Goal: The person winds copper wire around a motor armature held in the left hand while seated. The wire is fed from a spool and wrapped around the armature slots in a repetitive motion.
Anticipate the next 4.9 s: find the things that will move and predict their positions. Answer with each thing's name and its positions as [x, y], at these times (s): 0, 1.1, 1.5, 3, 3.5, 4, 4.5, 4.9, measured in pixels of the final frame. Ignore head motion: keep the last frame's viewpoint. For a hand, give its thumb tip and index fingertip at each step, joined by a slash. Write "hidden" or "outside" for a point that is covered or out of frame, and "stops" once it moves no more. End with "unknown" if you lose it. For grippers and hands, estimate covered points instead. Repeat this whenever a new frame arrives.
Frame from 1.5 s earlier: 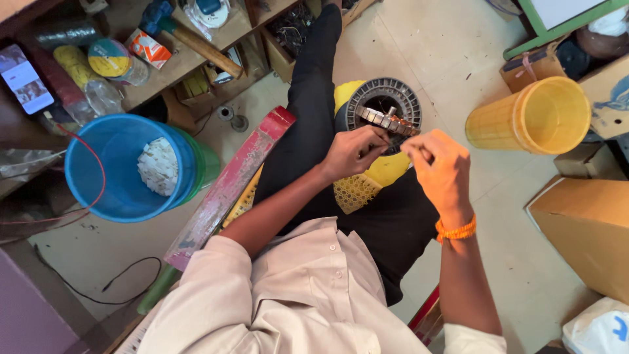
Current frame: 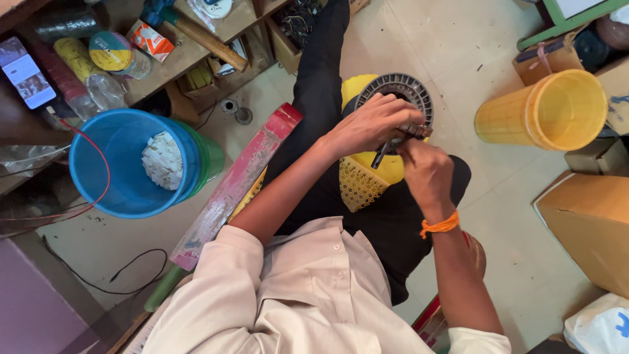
metal motor armature with copper windings: [401, 126] [391, 115] [393, 117] [399, 121] [391, 115] [392, 116] [397, 116] [403, 123]
thin copper wire: [404, 142] [403, 112] [404, 110] [391, 153] [404, 130] [403, 109] [414, 105] [438, 119]
left hand: [401, 136]/[427, 118] [390, 134]/[387, 125] [390, 135]/[378, 128] [384, 147]/[404, 143] [388, 145]/[385, 140] [392, 133]/[390, 134] [394, 128]/[390, 129] [400, 137]/[423, 105]
right hand: [398, 150]/[401, 147] [409, 110]/[412, 112] [409, 108]/[412, 108] [392, 159]/[394, 154] [407, 132]/[414, 132] [408, 110]/[409, 110] [416, 104]/[420, 104] [444, 119]/[447, 121]

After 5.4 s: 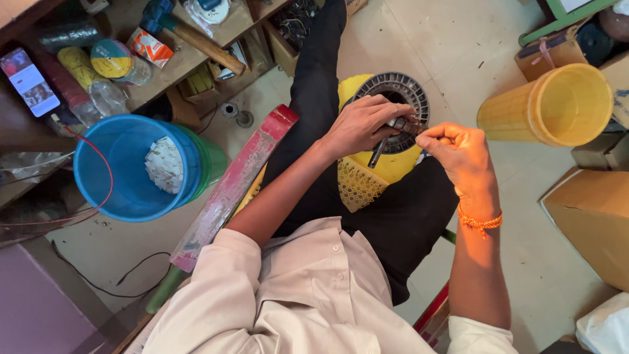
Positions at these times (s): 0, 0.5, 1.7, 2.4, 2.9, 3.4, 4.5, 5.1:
thin copper wire: [418, 137] [400, 145] [419, 103] [416, 132] [408, 144] [403, 160] [397, 108] [416, 111]
left hand: [397, 135]/[412, 107] [385, 138]/[413, 133] [396, 127]/[393, 126] [395, 136]/[414, 106] [392, 138]/[415, 130] [384, 146]/[397, 135] [385, 134]/[384, 138] [385, 135]/[378, 135]
right hand: [420, 141]/[421, 141] [398, 152]/[400, 149] [421, 100]/[426, 99] [422, 136]/[421, 133] [403, 142]/[410, 149] [407, 163]/[411, 161] [405, 105]/[405, 105] [418, 108]/[424, 104]

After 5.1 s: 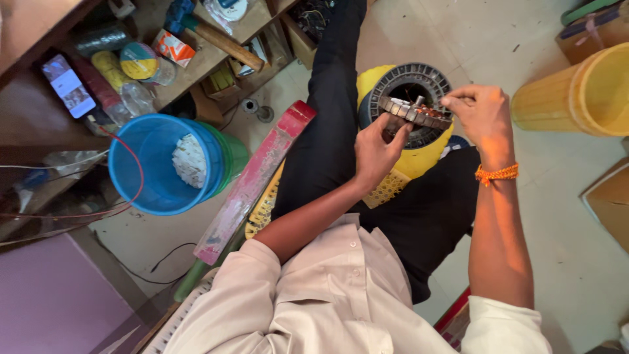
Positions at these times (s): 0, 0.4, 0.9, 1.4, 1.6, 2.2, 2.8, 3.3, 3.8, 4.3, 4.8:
thin copper wire: [441, 101] [463, 119] [441, 133] [429, 137] [427, 142] [425, 118] [436, 95] [463, 114] [427, 140] [425, 158] [422, 104]
left hand: [407, 128]/[401, 128] [420, 129]/[441, 100] [421, 128]/[441, 105] [404, 131]/[436, 127] [406, 143]/[424, 137] [406, 139]/[408, 132] [411, 124]/[412, 126] [423, 131]/[448, 99] [421, 128]/[445, 99] [408, 139]/[418, 137] [410, 128]/[407, 132]
right hand: [444, 98]/[450, 94] [473, 120]/[472, 117] [449, 143]/[447, 138] [436, 142]/[430, 137] [443, 155]/[427, 140] [431, 121]/[435, 120] [442, 93]/[445, 91] [471, 112]/[472, 114] [429, 143]/[431, 137] [427, 161]/[431, 159] [429, 100]/[431, 101]

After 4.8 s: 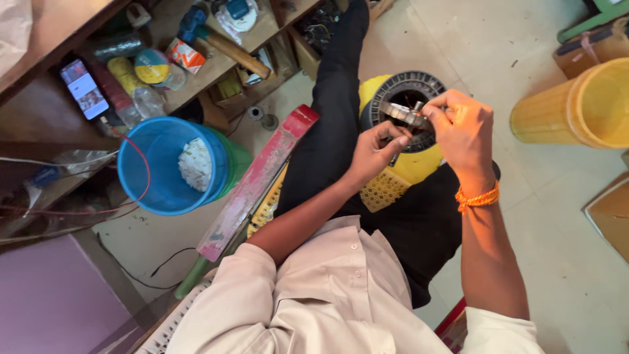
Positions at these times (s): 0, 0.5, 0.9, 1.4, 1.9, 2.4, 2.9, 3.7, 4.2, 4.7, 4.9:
metal motor armature with copper windings: [407, 116] [419, 118] [423, 121] [423, 123] [418, 118] [408, 114] [419, 117] [424, 123] [417, 116] [409, 115] [416, 117]
thin copper wire: [423, 110] [452, 110] [472, 122] [431, 155] [424, 158] [421, 114] [447, 105] [425, 149] [426, 155] [423, 106] [434, 105]
left hand: [411, 134]/[408, 138] [417, 128]/[415, 133] [422, 134]/[443, 98] [424, 136]/[442, 116] [412, 146]/[420, 140] [409, 136]/[409, 133] [414, 130]/[409, 129] [419, 135]/[434, 113] [418, 141]/[427, 134] [409, 134]/[407, 135] [412, 128]/[410, 132]
right hand: [429, 107]/[431, 108] [452, 105]/[457, 103] [481, 120]/[481, 120] [436, 159]/[436, 156] [427, 163]/[429, 162] [427, 115]/[431, 113] [450, 103]/[453, 103] [428, 155]/[427, 150] [431, 163]/[430, 159] [430, 105]/[432, 109] [437, 102]/[443, 101]

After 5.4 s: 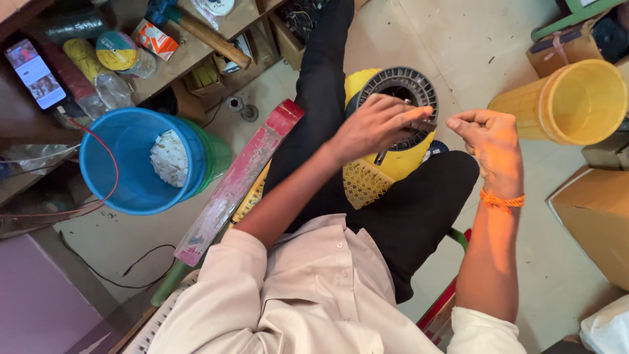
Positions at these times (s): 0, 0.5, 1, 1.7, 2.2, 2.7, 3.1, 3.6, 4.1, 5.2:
metal motor armature with copper windings: [406, 121] [406, 121] [401, 114] [394, 112] [403, 114] [408, 118] [407, 120] [401, 114] [391, 111] [406, 120]
thin copper wire: [444, 122] [411, 142] [412, 154] [409, 102] [428, 108] [443, 125] [411, 140] [416, 154] [407, 102] [431, 128]
left hand: [410, 139]/[430, 108] [405, 134]/[426, 108] [399, 138]/[410, 135] [393, 131]/[390, 134] [400, 124]/[398, 129] [409, 132]/[432, 92] [404, 132]/[432, 114] [399, 142]/[403, 138] [394, 134]/[393, 134] [401, 132]/[424, 102]
right hand: [452, 121]/[453, 121] [416, 148]/[417, 141] [416, 160]/[416, 154] [414, 100]/[414, 103] [430, 107]/[433, 108] [454, 129]/[449, 126] [415, 144]/[410, 140] [420, 159]/[421, 157] [412, 101]/[413, 101] [438, 132]/[437, 130]

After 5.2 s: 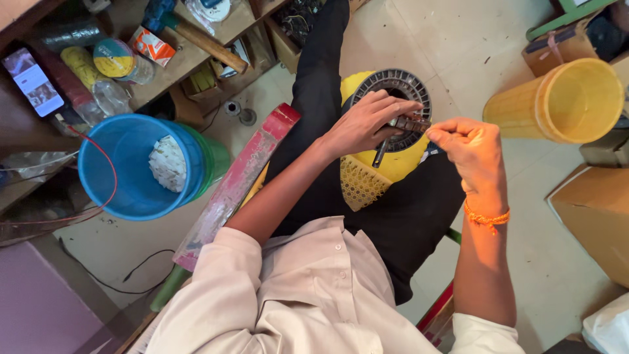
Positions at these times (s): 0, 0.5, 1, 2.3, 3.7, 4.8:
metal motor armature with copper windings: [402, 122] [401, 120] [395, 115] [397, 111] [389, 107] [383, 114]
thin copper wire: [427, 130] [402, 145] [400, 166] [436, 98] [394, 133] [376, 143]
left hand: [397, 134]/[419, 104] [388, 139]/[413, 134] [390, 147]/[409, 140] [399, 138]/[398, 128] [372, 134]/[395, 127] [367, 134]/[371, 132]
right hand: [434, 134]/[433, 132] [400, 149]/[404, 145] [401, 171]/[403, 167] [439, 93]/[445, 93] [384, 136]/[386, 129] [376, 145]/[376, 137]

